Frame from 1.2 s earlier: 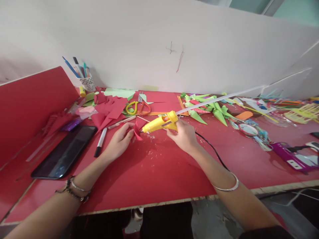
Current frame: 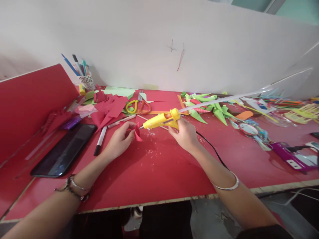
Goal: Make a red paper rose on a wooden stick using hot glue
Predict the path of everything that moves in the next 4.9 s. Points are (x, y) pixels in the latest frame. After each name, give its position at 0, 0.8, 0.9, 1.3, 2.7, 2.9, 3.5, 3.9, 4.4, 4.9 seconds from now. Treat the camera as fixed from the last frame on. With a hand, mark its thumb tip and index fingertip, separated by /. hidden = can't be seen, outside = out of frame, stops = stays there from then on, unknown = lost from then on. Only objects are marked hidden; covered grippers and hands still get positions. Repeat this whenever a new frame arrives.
yellow hot glue gun: (163, 119) (165, 118) (164, 119) (161, 122) (205, 122) (205, 127) stops
curled red paper petal: (138, 133) (138, 135) (138, 135) (137, 133) (132, 130) (135, 133) (109, 135) (113, 137) stops
left hand: (135, 131)/(137, 130) (135, 132)/(137, 130) (135, 132)/(137, 130) (134, 130)/(136, 129) (130, 128)/(132, 127) (131, 132)/(133, 130) (106, 137)/(108, 132) (110, 138)/(112, 133) stops
right hand: (170, 126)/(170, 119) (172, 125)/(172, 117) (171, 125)/(171, 119) (170, 127)/(168, 118) (207, 130)/(207, 126) (209, 135)/(208, 131) (211, 149)/(218, 143) (148, 130)/(143, 132) (127, 128)/(127, 129) (122, 128)/(119, 129)

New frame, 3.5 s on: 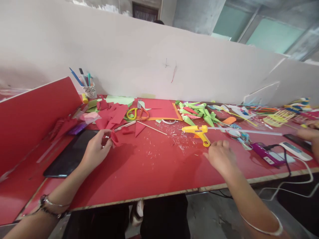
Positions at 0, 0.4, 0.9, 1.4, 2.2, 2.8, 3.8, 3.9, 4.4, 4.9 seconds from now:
curled red paper petal: (114, 138) (118, 140) (119, 140) (119, 140) (122, 143) (123, 143) (133, 144) (137, 144) (141, 148) (142, 148)
rolled red paper rose bud: (128, 132) (128, 132) hidden hidden hidden (144, 140) (146, 147) (147, 146) (145, 148) (145, 148)
left hand: (112, 140)/(113, 136) (116, 141)/(117, 137) (115, 141)/(117, 136) (115, 141)/(117, 136) (119, 143)/(121, 139) (121, 144)/(123, 140) (131, 142)/(132, 143) (135, 142)/(136, 143) (139, 143)/(139, 143) (139, 144)/(139, 144)
right hand: (202, 150)/(208, 145) (150, 133)/(145, 135) (129, 132)/(129, 134) (124, 133)/(122, 134) unknown

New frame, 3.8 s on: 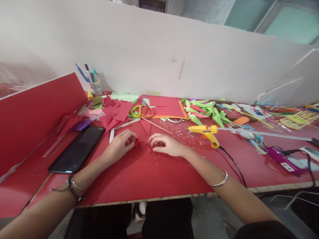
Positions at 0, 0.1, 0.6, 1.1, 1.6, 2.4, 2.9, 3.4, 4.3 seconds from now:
curled red paper petal: (137, 143) (140, 142) (145, 146) (146, 147) stops
left hand: (134, 141)/(136, 141) (139, 141)/(139, 141) (143, 142)/(142, 142) (143, 142)/(143, 142) (143, 142)/(143, 143) (143, 141)/(143, 142) (143, 141)/(143, 143) (144, 143)/(144, 143) (144, 144)/(145, 144)

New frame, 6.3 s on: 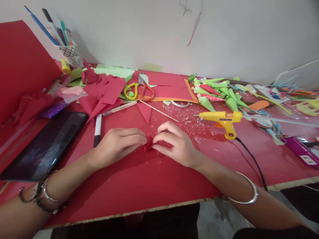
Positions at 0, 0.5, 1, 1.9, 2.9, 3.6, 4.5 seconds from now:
left hand: (141, 143)/(145, 145) (143, 143)/(147, 145) (140, 144)/(146, 139) (142, 150)/(145, 141) (148, 150)/(148, 135) (141, 141)/(147, 129) (144, 146)/(144, 132)
right hand: (155, 146)/(153, 144) (154, 149)/(152, 147) (154, 151)/(151, 144) (150, 156)/(146, 142) (150, 153)/(147, 139) (149, 158)/(147, 131) (149, 154)/(151, 137)

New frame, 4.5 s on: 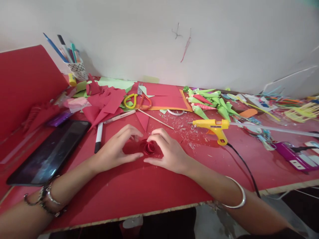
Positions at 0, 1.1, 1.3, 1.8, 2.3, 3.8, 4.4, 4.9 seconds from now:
red paper cone: (143, 121) (143, 121) (143, 121) (143, 121) (143, 121) (143, 121) (140, 115) (138, 111)
left hand: (141, 152)/(142, 139) (144, 146)/(144, 147) (143, 147)/(144, 149) (143, 147)/(145, 149) (143, 148)/(142, 148) (132, 131)/(131, 129) (151, 121)/(140, 114) (136, 119)/(134, 115)
right hand: (146, 159)/(148, 144) (151, 146)/(152, 149) (151, 146)/(153, 150) (151, 146)/(153, 151) (151, 149)/(150, 149) (155, 145)/(152, 144) (162, 139)/(158, 139) (164, 136)/(160, 137)

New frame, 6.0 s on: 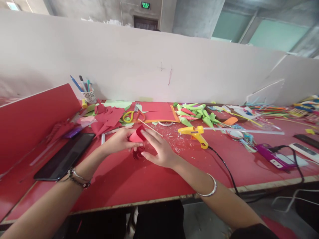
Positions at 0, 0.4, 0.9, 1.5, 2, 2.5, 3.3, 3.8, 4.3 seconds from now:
curled red paper petal: (139, 153) (139, 152) (140, 151) (140, 150) (141, 142) (144, 144) (138, 139) (136, 140) (133, 141)
rolled red paper rose bud: (140, 153) (140, 152) (141, 150) (141, 149) (142, 141) (144, 143) (138, 139) (136, 139) (133, 140)
red paper cone: (138, 136) (144, 146) (135, 139) (127, 133) (126, 138) (111, 140) (119, 141) (128, 149) hidden
left hand: (144, 145)/(143, 142) (140, 149)/(135, 151) (140, 148)/(137, 157) (128, 132)/(131, 151) (124, 138)/(119, 155) (112, 140)/(111, 156) (123, 147)/(117, 158) (134, 159)/(128, 166) unknown
right hand: (143, 153)/(141, 134) (141, 156)/(136, 148) (151, 139)/(146, 137) (136, 158)/(135, 142) (139, 144)/(139, 138) (139, 151)/(139, 141) (137, 136)/(141, 119) (133, 153)/(128, 150) (162, 160)/(157, 154)

